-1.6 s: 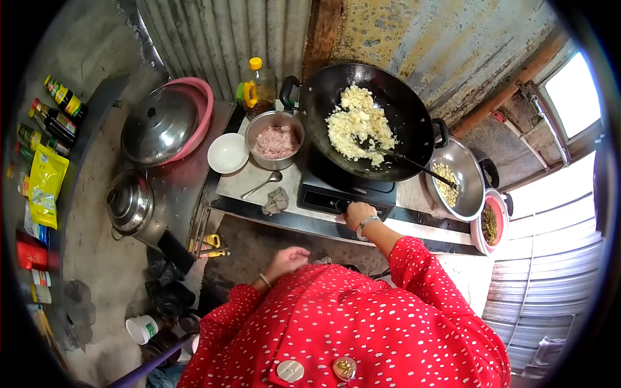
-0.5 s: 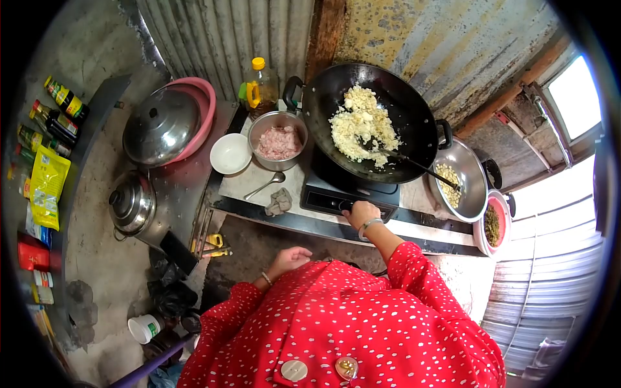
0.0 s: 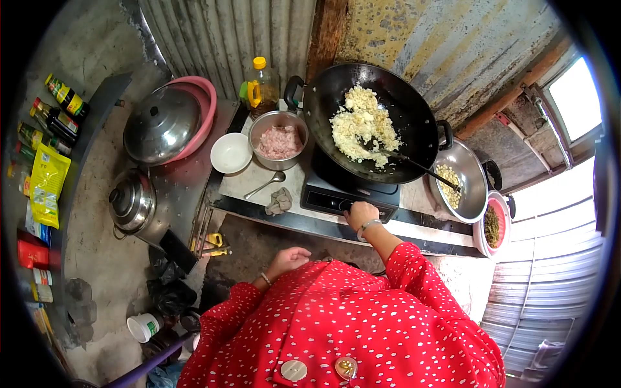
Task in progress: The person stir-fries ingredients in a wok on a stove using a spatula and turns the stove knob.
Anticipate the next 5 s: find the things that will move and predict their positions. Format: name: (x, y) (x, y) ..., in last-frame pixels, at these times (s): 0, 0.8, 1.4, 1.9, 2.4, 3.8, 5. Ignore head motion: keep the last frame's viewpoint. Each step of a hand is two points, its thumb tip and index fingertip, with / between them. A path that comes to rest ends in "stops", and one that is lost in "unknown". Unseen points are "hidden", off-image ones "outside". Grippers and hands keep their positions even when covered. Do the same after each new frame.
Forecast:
right hand: (346, 213)/(355, 214) (345, 213)/(354, 214) (346, 214)/(354, 215) (345, 212)/(355, 214) (345, 211)/(355, 215) (344, 208)/(355, 214) (377, 203)/(382, 196)

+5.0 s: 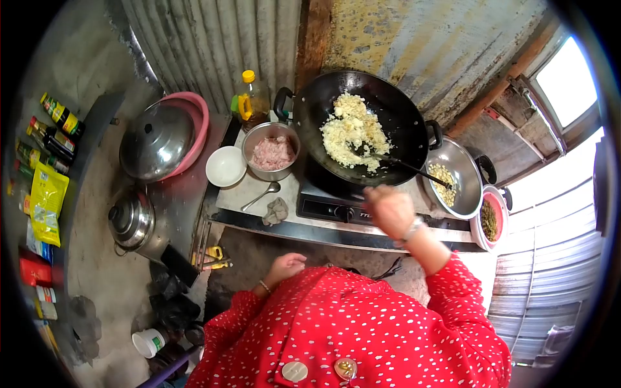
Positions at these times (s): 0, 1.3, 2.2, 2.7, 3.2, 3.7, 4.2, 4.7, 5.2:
black long-handled spatula: (399, 162) (369, 126) (405, 154) (388, 142) (375, 158) (377, 148) (364, 129) (379, 156) (381, 148)
right hand: (369, 207)/(375, 200) (397, 120)/(396, 120) (444, 150)/(440, 148) (422, 161)/(419, 151) (419, 178)/(417, 174) (421, 161)/(418, 159) (392, 153)/(393, 155) (409, 177)/(413, 182) (425, 161)/(425, 160)

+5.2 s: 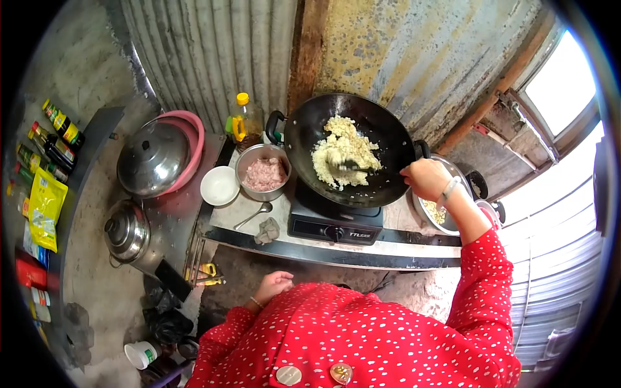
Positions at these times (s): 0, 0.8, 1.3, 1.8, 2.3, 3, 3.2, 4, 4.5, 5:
black long-handled spatula: (369, 170) (367, 162) (358, 166) (361, 171) (382, 191) (358, 117) (352, 158) (378, 158) (374, 151) (358, 151)
right hand: (410, 182)/(410, 181) (393, 187)/(394, 188) (385, 191)/(385, 190) (391, 189)/(392, 191) (430, 173)/(430, 173) (394, 147)/(392, 144) (389, 181)/(389, 179) (413, 175)/(412, 173) (411, 164)/(410, 162) (386, 180)/(385, 180)

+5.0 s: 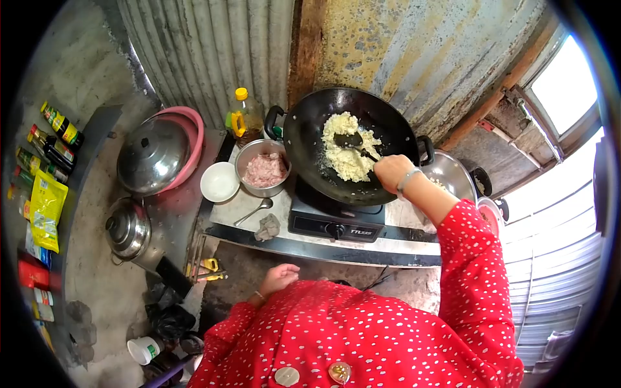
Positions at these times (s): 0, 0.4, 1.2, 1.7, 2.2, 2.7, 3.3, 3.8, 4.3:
black long-handled spatula: (359, 147) (358, 150) (360, 174) (355, 162) (366, 180) (371, 170) (357, 171) (360, 175) (350, 157)
right hand: (388, 178)/(387, 178) (395, 173)/(393, 173) (400, 192)/(399, 191) (395, 179)/(388, 176) (406, 201)/(407, 202) (413, 181)/(410, 177) (394, 197)/(394, 196) (403, 194)/(403, 193) (393, 174)/(392, 173)

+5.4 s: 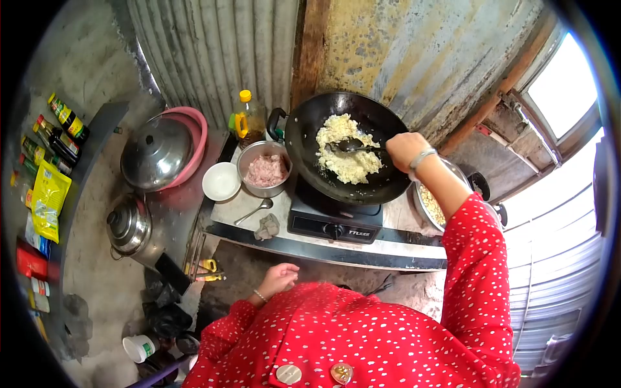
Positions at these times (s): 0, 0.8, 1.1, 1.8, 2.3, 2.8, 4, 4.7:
black long-handled spatula: (361, 147) (349, 148) (368, 181) (396, 174) (386, 167) (380, 166) (396, 171) (381, 150)
right hand: (400, 159)/(399, 158) (379, 177)/(378, 176) (404, 200)/(406, 202) (439, 141)/(442, 140) (415, 177)/(415, 175) (411, 174)/(413, 168) (438, 158)/(438, 158) (414, 163)/(417, 163)

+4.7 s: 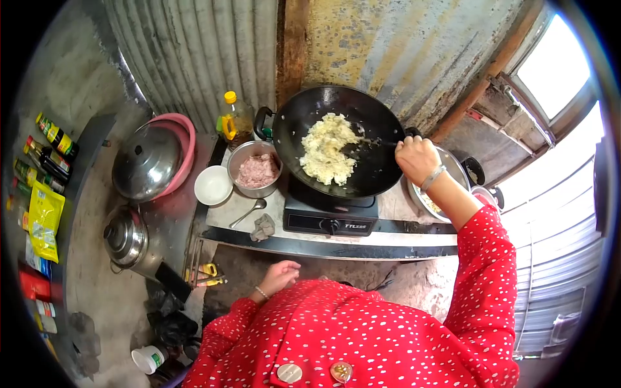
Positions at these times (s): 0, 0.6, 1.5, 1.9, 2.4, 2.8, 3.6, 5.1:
black long-handled spatula: (371, 142) (366, 150) (370, 174) (344, 142) (348, 176) (365, 168) (333, 147) (330, 137)
pale chopped stir-fry ingredients: (328, 149) (327, 146) (336, 144) stops
left hand: (297, 273)/(299, 268) (293, 274)/(295, 268) stops
right hand: (405, 153)/(409, 153) (392, 177)/(393, 176) (422, 156)/(421, 155) (389, 154)/(391, 155) (398, 160)/(397, 158) (409, 149)/(408, 149) (374, 153)/(377, 156) (373, 142)/(374, 143)

